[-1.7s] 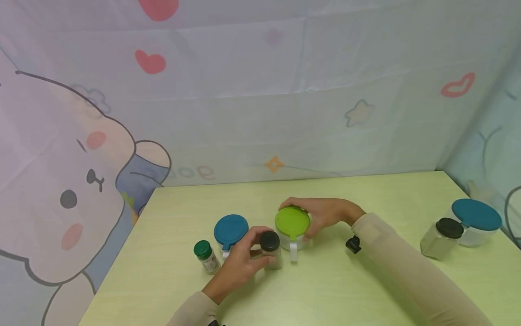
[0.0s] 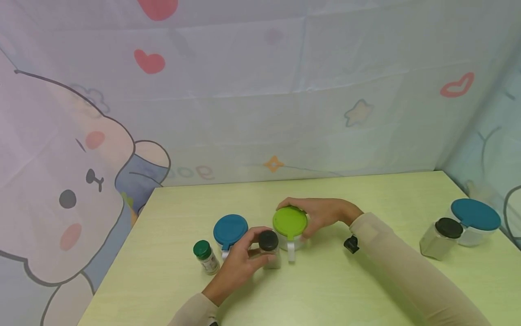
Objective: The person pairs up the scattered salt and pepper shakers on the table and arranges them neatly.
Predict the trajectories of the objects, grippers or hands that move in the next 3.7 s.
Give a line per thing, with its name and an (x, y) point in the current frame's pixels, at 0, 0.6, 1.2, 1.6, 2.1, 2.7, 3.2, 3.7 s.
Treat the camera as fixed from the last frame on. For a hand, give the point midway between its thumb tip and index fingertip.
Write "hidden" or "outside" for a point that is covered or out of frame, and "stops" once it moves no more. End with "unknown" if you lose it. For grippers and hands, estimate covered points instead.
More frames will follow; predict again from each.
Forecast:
left hand: (270, 237) (271, 236) (272, 234) (272, 234) (271, 232) (273, 218) (276, 211) (285, 206)
right hand: (287, 221) (287, 221) (285, 220) (285, 220) (286, 217) (296, 211) (303, 208) (312, 208)

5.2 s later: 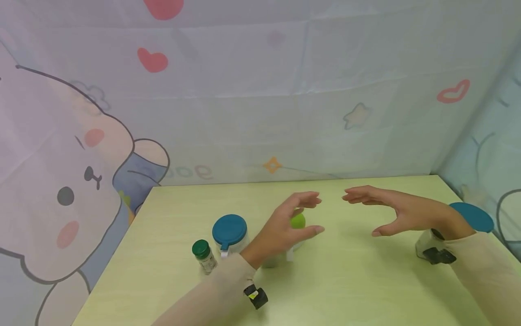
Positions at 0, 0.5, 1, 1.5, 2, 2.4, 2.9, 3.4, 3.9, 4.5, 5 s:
left hand: (316, 207) (330, 213) (340, 219) (350, 224) (359, 229) (365, 232) unknown
right hand: (351, 208) (364, 208) (376, 208) (382, 208) (391, 208) (399, 208) (410, 204) (421, 202) (430, 202) (439, 205) (445, 206)

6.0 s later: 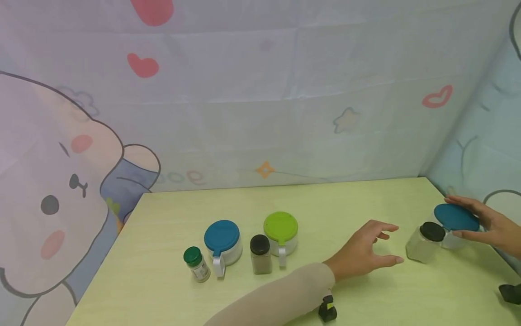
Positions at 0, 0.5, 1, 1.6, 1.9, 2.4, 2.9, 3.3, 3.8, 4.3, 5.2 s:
left hand: (390, 238) (392, 236) (399, 233) (406, 230) (412, 229) (418, 230) (420, 229) (422, 228) (426, 231) (427, 231) unknown

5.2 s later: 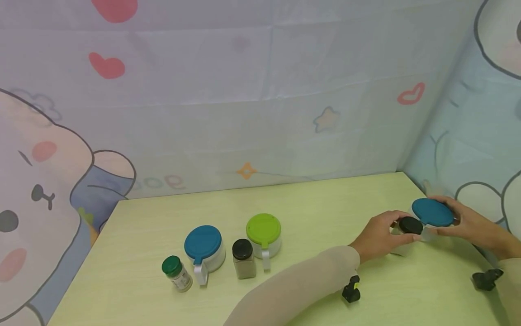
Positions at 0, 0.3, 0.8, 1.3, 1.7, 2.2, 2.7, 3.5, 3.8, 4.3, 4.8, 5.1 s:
glass shaker jar with black lid and pale contents: (405, 235) (405, 235) (405, 235) (405, 235) (405, 234) (405, 234) (405, 234) (400, 231) (398, 231) (391, 228) (378, 227) (372, 227)
white seasoning pot with blue lid: (431, 219) (431, 220) (431, 219) (431, 219) (431, 219) (431, 219) (431, 218) (432, 218) (432, 218) (429, 219) (421, 216) (417, 215)
right hand: (417, 208) (418, 208) (417, 208) (418, 208) (418, 208) (418, 209) (417, 208) (418, 206) (420, 207) (417, 208) (411, 206) (405, 205)

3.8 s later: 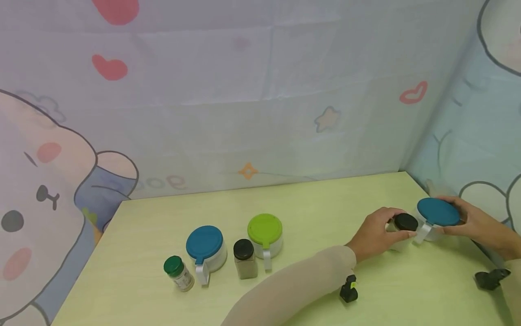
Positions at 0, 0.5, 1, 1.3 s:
glass shaker jar with black lid and pale contents: (401, 231) (394, 229) (381, 227) (374, 227)
white seasoning pot with blue lid: (436, 218) (433, 219) (425, 217) (420, 215)
left hand: (401, 221) (394, 218) (381, 217) (375, 217)
right hand: (423, 207) (421, 208) (414, 206) (408, 205)

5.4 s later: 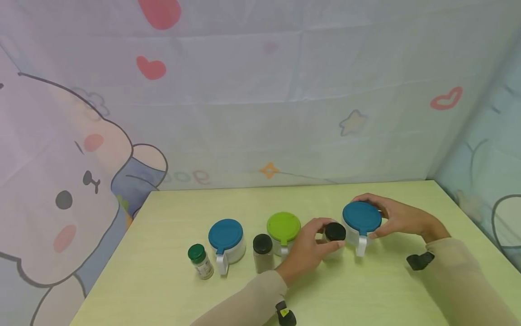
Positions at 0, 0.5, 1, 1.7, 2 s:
glass shaker jar with black lid and pale contents: (333, 241) (329, 245) (327, 248) stops
white seasoning pot with blue lid: (361, 224) (354, 225) (350, 227) (346, 230) (346, 230)
left hand: (335, 228) (332, 233) (329, 236) stops
right hand: (352, 214) (347, 215) (343, 217) (338, 220) (338, 221)

